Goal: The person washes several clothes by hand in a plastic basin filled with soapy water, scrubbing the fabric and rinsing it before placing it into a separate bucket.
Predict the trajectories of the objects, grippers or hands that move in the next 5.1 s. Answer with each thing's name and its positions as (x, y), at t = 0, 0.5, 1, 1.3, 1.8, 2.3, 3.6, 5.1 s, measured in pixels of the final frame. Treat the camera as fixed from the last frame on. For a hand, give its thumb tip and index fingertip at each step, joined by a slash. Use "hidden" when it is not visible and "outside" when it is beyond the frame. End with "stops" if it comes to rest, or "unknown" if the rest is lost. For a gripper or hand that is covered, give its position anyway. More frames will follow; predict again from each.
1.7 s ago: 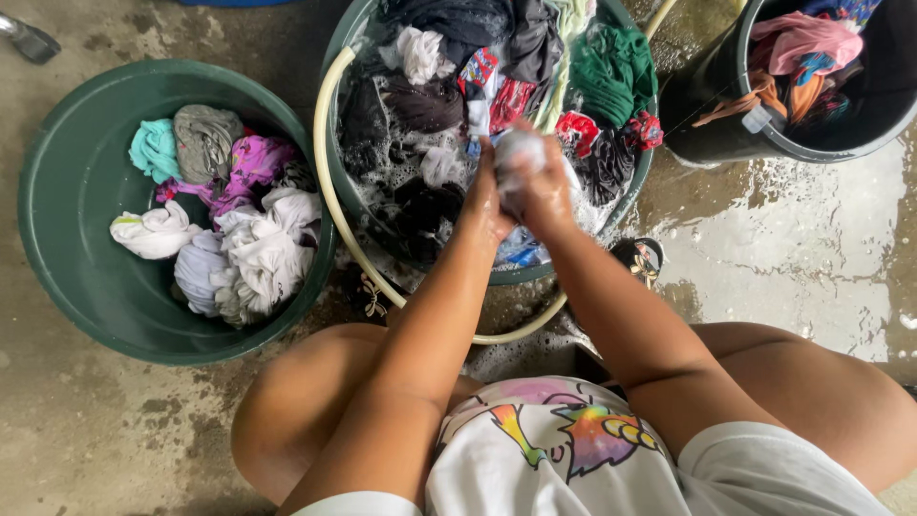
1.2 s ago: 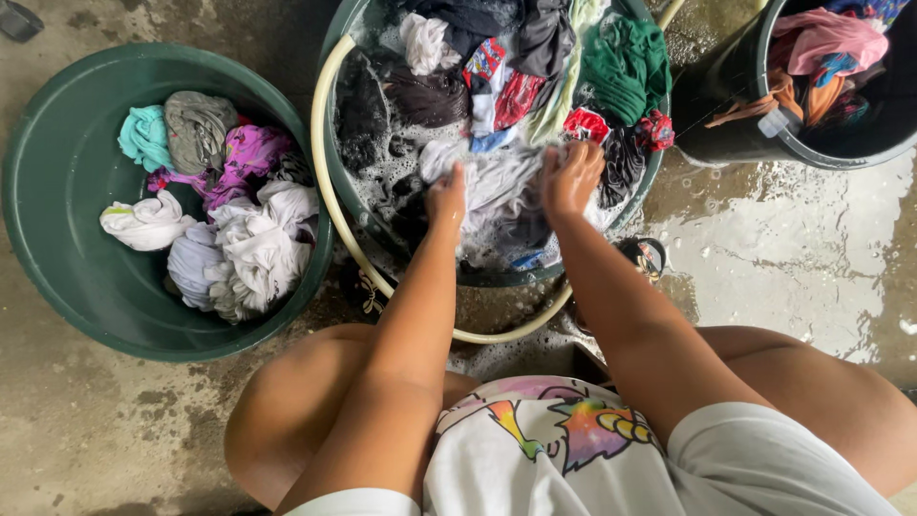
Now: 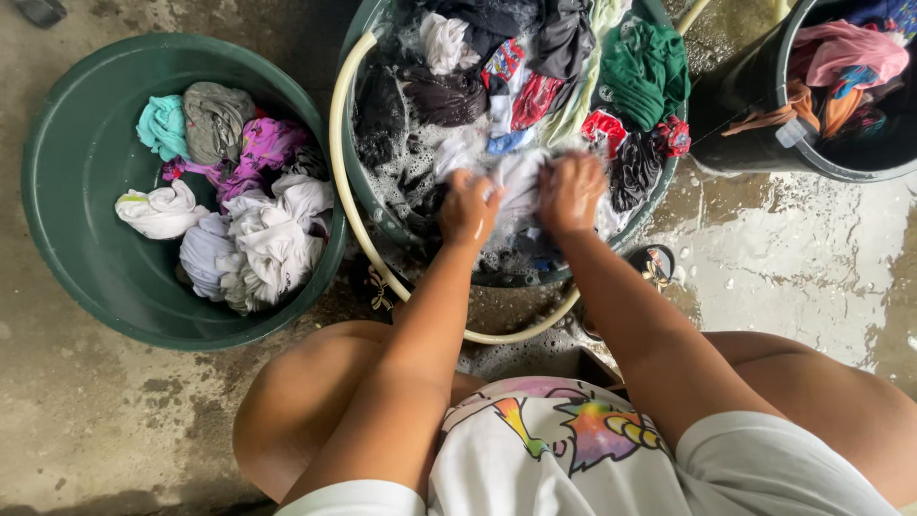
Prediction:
white garment: (513, 179) (570, 185) (524, 153) (567, 164) (533, 166) (234, 224) (299, 206) (299, 206)
small pale white cloth: (502, 106) (502, 106) (502, 106) (502, 106) (502, 106) (502, 106) (616, 184) (836, 83)
left hand: (498, 193)/(487, 192) (538, 152)/(533, 144) (496, 92)/(520, 111) (551, 117)/(575, 119) (577, 187)/(549, 161) (311, 153)/(254, 165) (524, 116)/(513, 123) (498, 151)/(499, 145)
right hand: (544, 180)/(550, 167) (522, 200)/(531, 153) (547, 162)/(539, 120) (615, 116)/(560, 112) (540, 119)/(532, 125) (471, 152)/(450, 131) (633, 139)/(624, 146) (528, 217)/(521, 197)

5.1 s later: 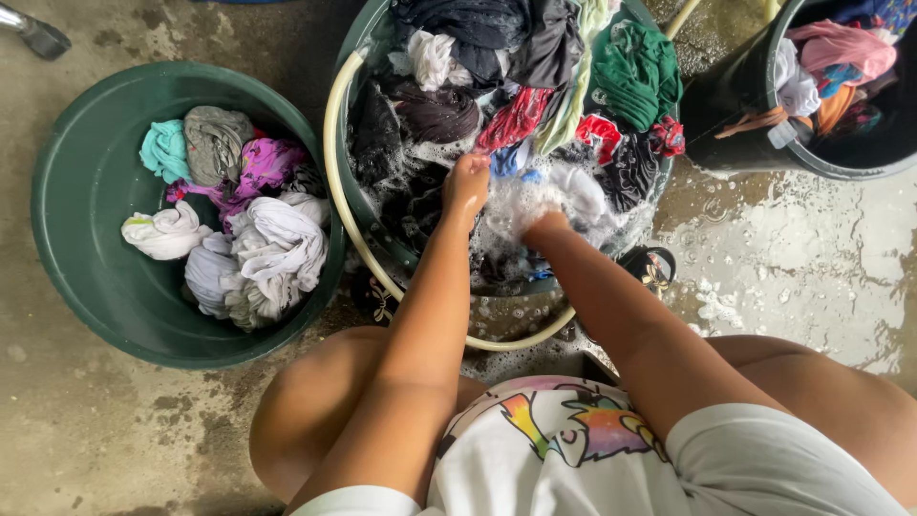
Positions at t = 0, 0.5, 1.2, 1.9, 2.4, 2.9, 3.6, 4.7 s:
small red, blue and white patterned cloth: hidden (622, 142) (806, 69) stops
red patterned garment with blue part: (512, 120) (513, 116) (500, 128) (597, 103) (517, 174) (540, 185) (589, 165) (525, 209)
left hand: (484, 167)/(485, 161) (498, 153)/(499, 146) (495, 160)/(491, 159) (607, 90)/(599, 62) (485, 133)/(511, 139) (494, 230)/(484, 231) (571, 167)/(568, 161) (486, 234)/(481, 215)
right hand: (519, 228)/(511, 208) (621, 137)/(621, 119) (794, 141)/(810, 128) (584, 126)/(566, 109) (516, 162)/(517, 155) (522, 217)/(544, 178) (593, 168)/(566, 158) (527, 229)/(534, 227)

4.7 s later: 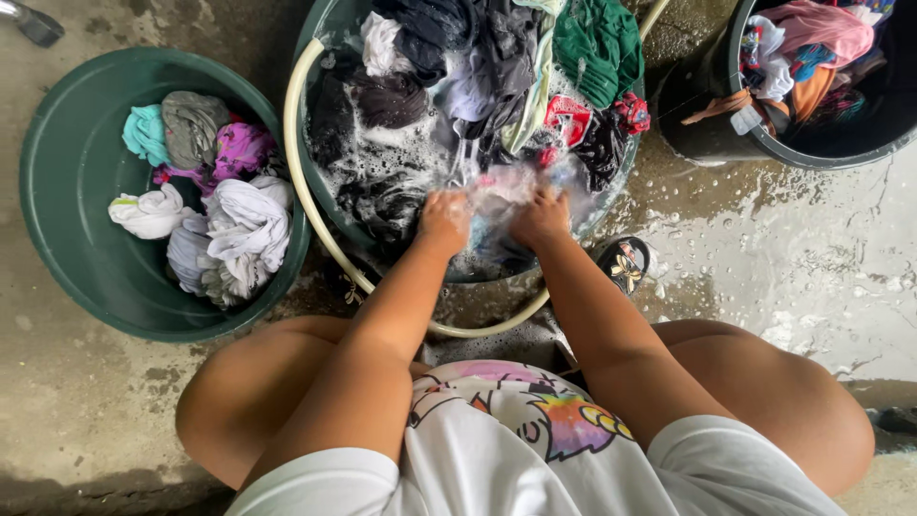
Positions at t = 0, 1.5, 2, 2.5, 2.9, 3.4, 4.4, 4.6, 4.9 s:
red patterned garment with blue part: (504, 189) (676, 90) (782, 88) stops
gray-blue garment with bright blue trim: (520, 223) (520, 223) (525, 215) (568, 129) (519, 181) (501, 198) (483, 150) (499, 153) (552, 161)
left hand: (469, 215)/(465, 197) (545, 132)/(529, 115) (522, 207)/(512, 202) outside (489, 171)/(477, 145) (489, 229)/(489, 214) (471, 64)/(472, 56) (485, 85)/(510, 85) (528, 95)/(557, 93)
right hand: (511, 211)/(521, 210) (770, 67)/(731, 55) (706, 110)/(692, 110) (577, 142)/(545, 129) (557, 161)/(564, 122) (512, 234)/(525, 204) (527, 141)/(516, 104) (558, 151)/(528, 107) (642, 80)/(552, 84)

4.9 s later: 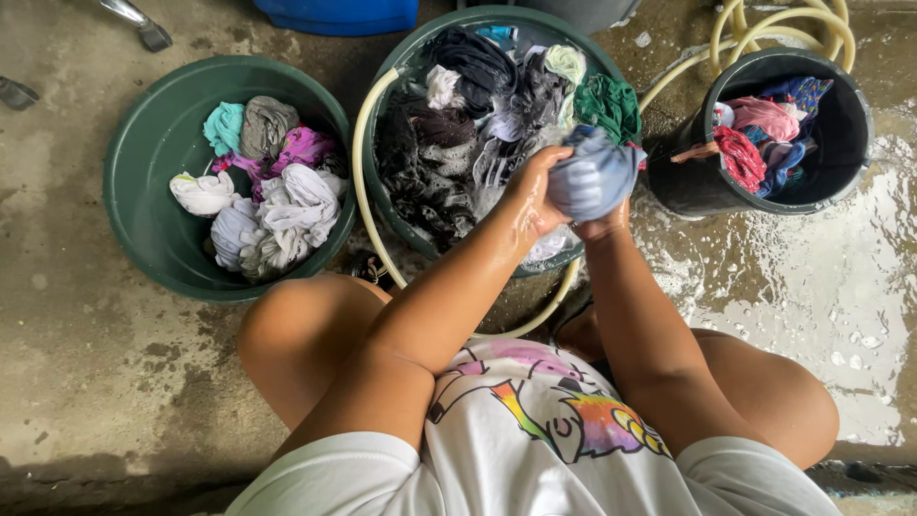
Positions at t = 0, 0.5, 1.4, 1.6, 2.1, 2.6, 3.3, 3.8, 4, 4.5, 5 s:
gray-blue garment with bright blue trim: (593, 175) (552, 186) (248, 139) (250, 165) stops
pale lavender garment: hidden hidden (531, 262) (528, 227) (612, 177) (514, 229) (602, 135) (646, 107) (571, 201) (582, 164) (559, 156)
left hand: (560, 149)/(578, 154) (524, 143)/(550, 155) (341, 105)/(314, 104) (487, 202)/(497, 172) (508, 184)/(511, 192) (486, 261)/(485, 250) (605, 45)/(620, 17) (600, 48)/outside (558, 176)/(573, 123) (598, 111)/(586, 121) (536, 119)/(545, 135)
right hand: (646, 147)/(580, 142) (585, 141)/(568, 142) (530, 259)/(537, 259) (549, 205)/(544, 200) (717, 136)/(699, 132) (528, 260)/(530, 235) (610, 133)/(610, 119) (705, 41)/(712, 21) (570, 173)/(569, 141) (519, 232)/(550, 190) (555, 189)/(555, 161)

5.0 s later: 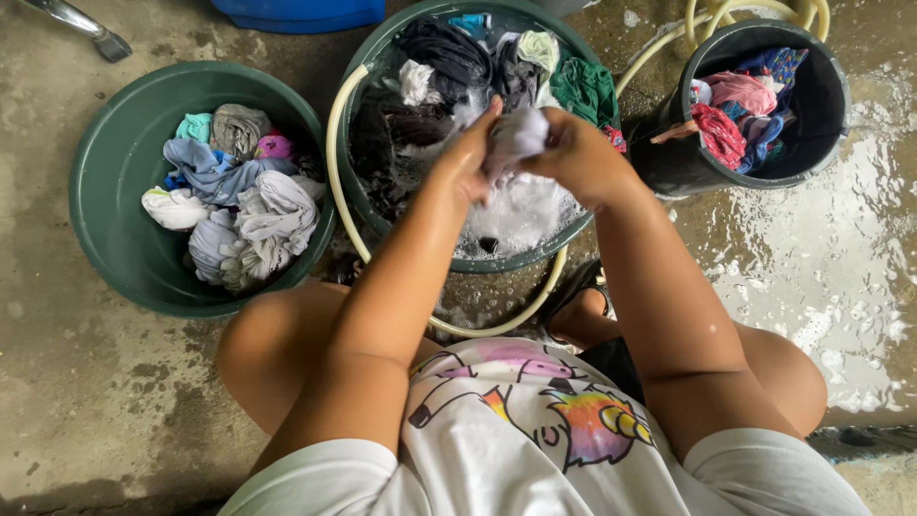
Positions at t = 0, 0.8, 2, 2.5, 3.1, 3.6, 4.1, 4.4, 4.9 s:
pale lavender garment: (516, 140) (534, 160) (238, 225) (204, 249) stops
white garment with dark trim and print: hidden hidden (530, 176) (510, 172) (518, 235) (525, 226) (508, 213) (510, 228) (502, 230)
left hand: (498, 99)/(512, 115) (475, 137)/(514, 164) (258, 165)/(221, 146) (471, 192)/(472, 151) (473, 230)/(468, 226) (544, 188)/(536, 201) (497, 162)/(519, 169) (488, 199)/(485, 202) (483, 213)/(470, 210)
right hand: (522, 173)/(520, 143) (597, 132)/(561, 102) (516, 226)/(514, 205) (533, 137)/(522, 143) (525, 223)/(525, 215) (555, 204)/(554, 206) (502, 189)/(507, 193) (536, 192)/(542, 199) (506, 224)/(519, 216)

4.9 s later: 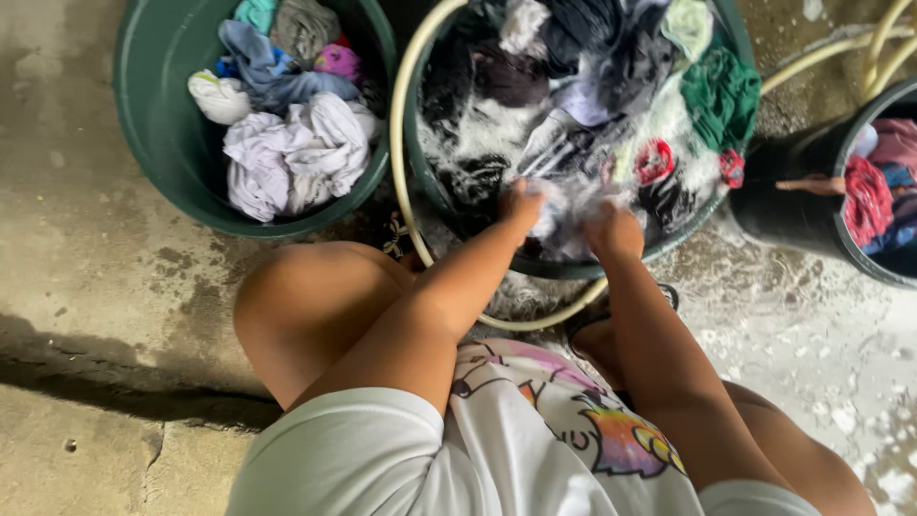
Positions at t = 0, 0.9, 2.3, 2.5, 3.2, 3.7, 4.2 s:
white garment with dark trim and print: (570, 212) (567, 200) (631, 189) (609, 185) (484, 111) (284, 154) (284, 154)
grayish white garment: hidden hidden hidden hidden hidden (592, 212) (782, 198)
left hand: (554, 187)/(539, 178) (555, 199)/(538, 189) (625, 145)/(628, 159) (606, 136)/(609, 146) (495, 69)/(484, 64) (483, 118)/(475, 82) (598, 213)/(602, 193)
right hand: (580, 210)/(596, 205) (600, 207)/(600, 202) (698, 164)/(665, 133) (656, 166)/(639, 143) (595, 157)/(595, 149) (586, 188)/(585, 182) outside

